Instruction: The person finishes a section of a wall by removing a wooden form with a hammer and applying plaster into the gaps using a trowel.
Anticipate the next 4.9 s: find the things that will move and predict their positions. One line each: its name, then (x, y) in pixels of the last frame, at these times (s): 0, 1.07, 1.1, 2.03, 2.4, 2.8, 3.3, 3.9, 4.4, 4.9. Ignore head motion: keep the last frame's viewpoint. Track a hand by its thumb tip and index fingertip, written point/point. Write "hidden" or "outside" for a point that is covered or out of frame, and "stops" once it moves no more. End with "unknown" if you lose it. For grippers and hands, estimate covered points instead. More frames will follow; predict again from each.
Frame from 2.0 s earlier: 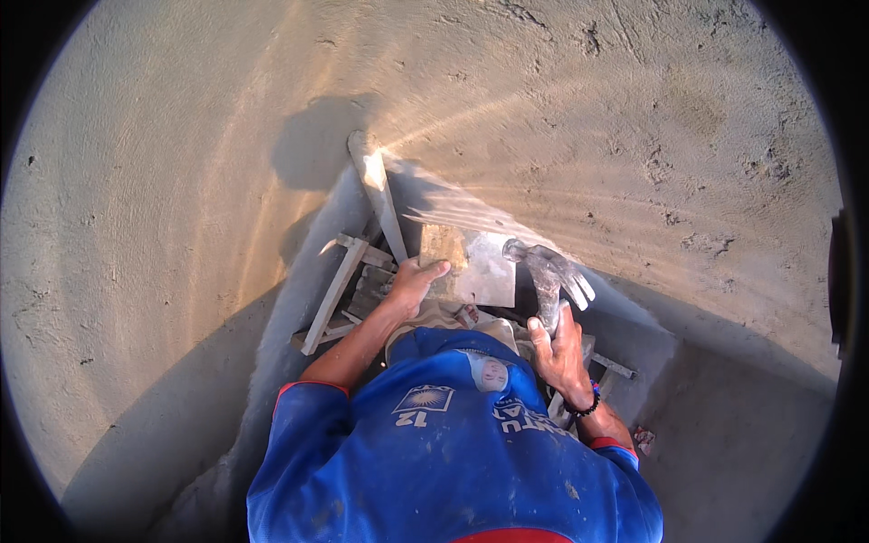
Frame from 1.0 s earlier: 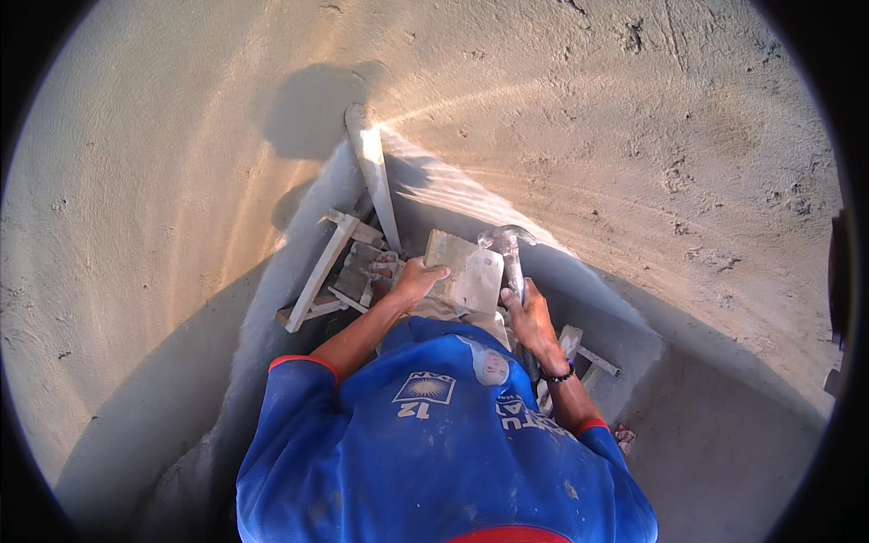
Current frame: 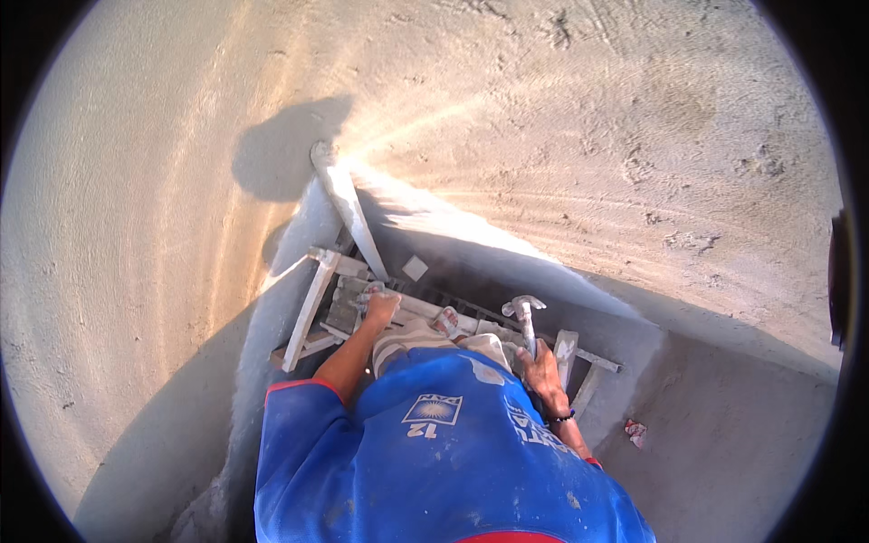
claw hammer: (527, 327) (516, 322) (515, 325) (482, 265) (405, 276) (387, 283) (406, 297) (410, 299) (400, 280) (398, 275)
trowel with wooden handle: hidden hidden hidden (490, 379) (490, 379) (490, 379) (492, 391) (641, 333) hidden hidden
left hand: (395, 295)/(395, 305) (449, 246)/(456, 228) (440, 251)/(448, 227) (497, 264)/(491, 263) (406, 286)/(405, 278) (385, 295)/(387, 288) (406, 304)/(405, 291) (410, 307)/(408, 295) (392, 290)/(399, 270) (391, 282)/(398, 267)
right hand: (520, 351)/(528, 354) (506, 345)/(514, 343) (505, 350)/(513, 349) (490, 332)/(492, 335) (477, 401)/(474, 404) (477, 389)/(478, 399) (497, 381)/(496, 381) (598, 377)/(633, 355) unknown

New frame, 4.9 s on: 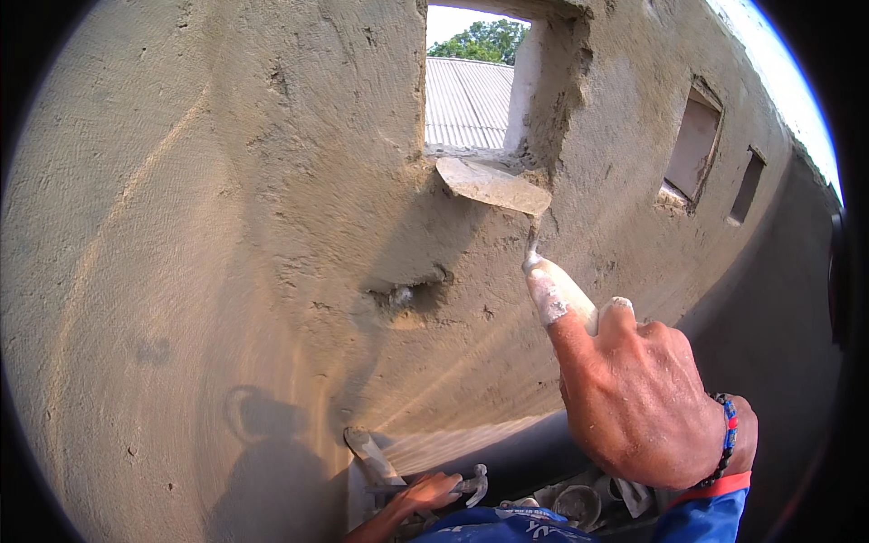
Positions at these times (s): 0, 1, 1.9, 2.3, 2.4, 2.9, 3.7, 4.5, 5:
trowel with wooden handle: (534, 228) (632, 357) (599, 95) (618, 59) (610, 73) (587, 100) (582, 149) (554, 135) (532, 134)
right hand: (583, 366)/(555, 285) (647, 442)/(650, 378) (688, 107)/(655, 88) (714, 94)/(676, 64) (700, 98)/(667, 76) (677, 114)/(659, 105) (670, 153)/(654, 152) (646, 131)/(641, 123) (626, 121)/(624, 122)

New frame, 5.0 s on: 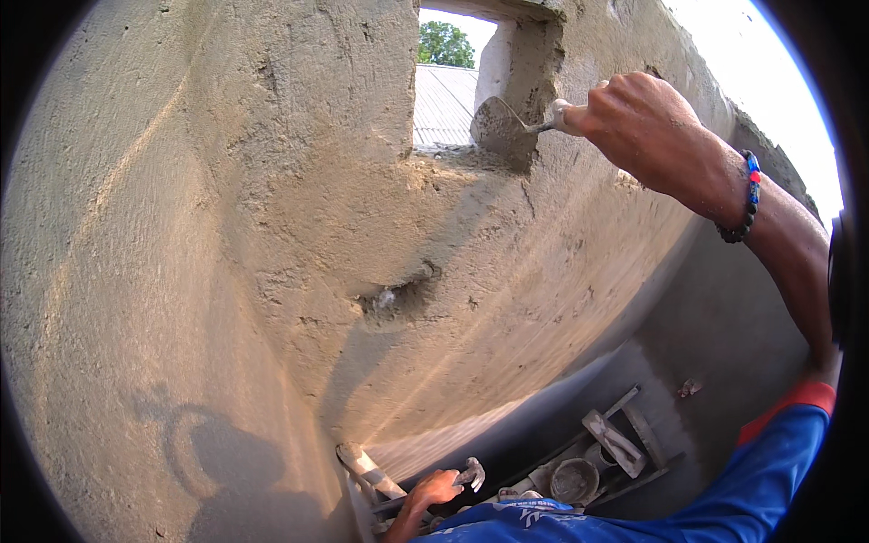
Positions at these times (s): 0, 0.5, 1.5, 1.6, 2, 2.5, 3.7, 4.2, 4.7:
claw hammer: (458, 479) (461, 479) (464, 490) (459, 496) (465, 491) (463, 493) (462, 490) (466, 497) (466, 499)
trowel with wooden handle: (532, 129) (544, 128) (552, 114) (522, 107) (498, 128) (586, 102) (556, 184) (561, 106) (490, 133)
left hand: (467, 488)/(459, 480) (470, 489)/(460, 482) (472, 500)/(463, 496) (472, 498)/(463, 494) (475, 498)/(466, 494) (478, 499)/(466, 496) (473, 499)/(460, 493) (478, 502)/(466, 497) (483, 500)/(474, 495)
right hand: (616, 116)/(613, 117) (609, 115)/(609, 118) (620, 99)/(600, 93) (615, 83)/(597, 77) (546, 107)/(556, 112) (664, 163)/(647, 136) (614, 282)/(581, 216) (634, 155)/(608, 146) (580, 157)/(573, 162)

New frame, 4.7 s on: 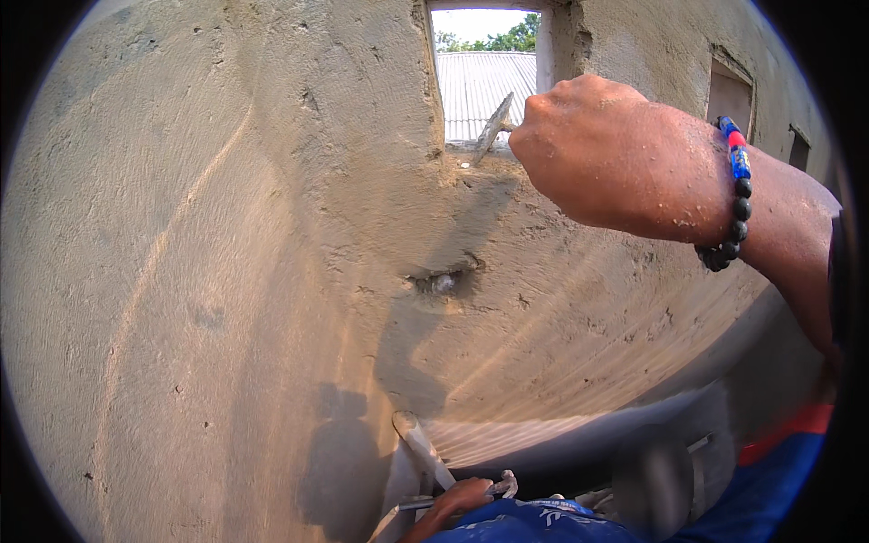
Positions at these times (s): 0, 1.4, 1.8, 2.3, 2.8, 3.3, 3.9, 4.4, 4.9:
claw hammer: (489, 490) (495, 476) stops
trowel with wooden handle: (504, 126) (597, 117) (554, 119) (598, 33) (627, 157) (610, 100) (629, 96) (623, 48) (618, 58)
left hand: (502, 498)/(499, 490) (497, 487)/(495, 477) stops
right hand: (605, 148)/(603, 154) (625, 128)/(630, 137) (615, 111)/(622, 119) (686, 19)/(659, 11) (722, 221)/(717, 213) (705, 163)/(704, 154) (733, 153)/(720, 142) (729, 107)/(704, 82) (716, 69)/(685, 62)

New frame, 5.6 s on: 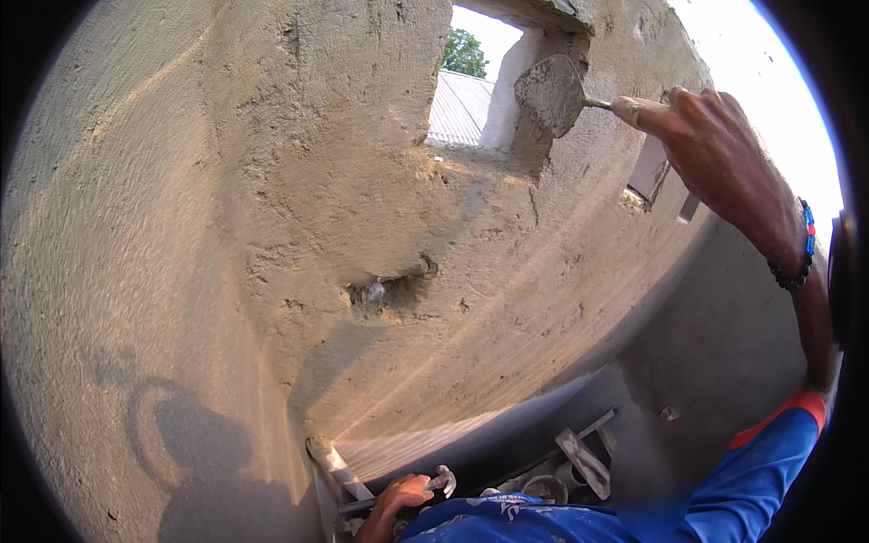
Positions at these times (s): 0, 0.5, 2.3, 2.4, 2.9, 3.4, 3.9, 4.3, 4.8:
trowel with wooden handle: (589, 102) (575, 148) (574, 128) (566, 132) (550, 154) (523, 174) (510, 182) (506, 190) (564, 156)
right hand: (666, 128)/(643, 115) (653, 170)/(618, 149) (643, 164)/(624, 160) (641, 174)/(624, 170) (604, 220)/(603, 215) (573, 250)/(573, 239) (556, 264)/(552, 246) (555, 270)/(545, 242) (611, 247)/(594, 197)

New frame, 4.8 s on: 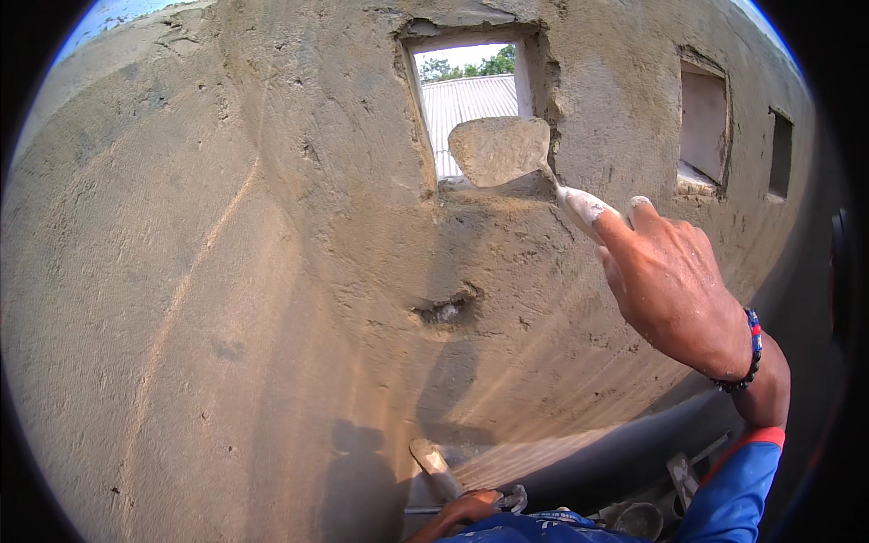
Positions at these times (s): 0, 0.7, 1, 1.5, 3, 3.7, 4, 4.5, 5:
claw hammer: (498, 504) (500, 507) (494, 515) (491, 522) (481, 501) (489, 495) (484, 492) (479, 492) (470, 493)
trowel with wooden handle: (549, 174) (487, 190) (444, 138) (425, 133) (435, 167) (518, 141) (477, 93) (446, 118) (429, 99)
left hand: (507, 512)/(502, 505) (504, 510)/(498, 504) (501, 516)/(494, 510) (508, 517)/(500, 512) (493, 506)/(488, 500) (493, 499)/(489, 494) (487, 499)/(484, 494) (487, 501)/(486, 491) (477, 496)/(479, 486)
right hand: (623, 258)/(593, 208) (464, 275)/(473, 215) (380, 191)/(409, 154) (364, 161)/(382, 154) (369, 178)/(374, 188) (558, 228)/(547, 163) (569, 125)/(534, 86) (572, 145)/(581, 151) (498, 180)/(499, 174)

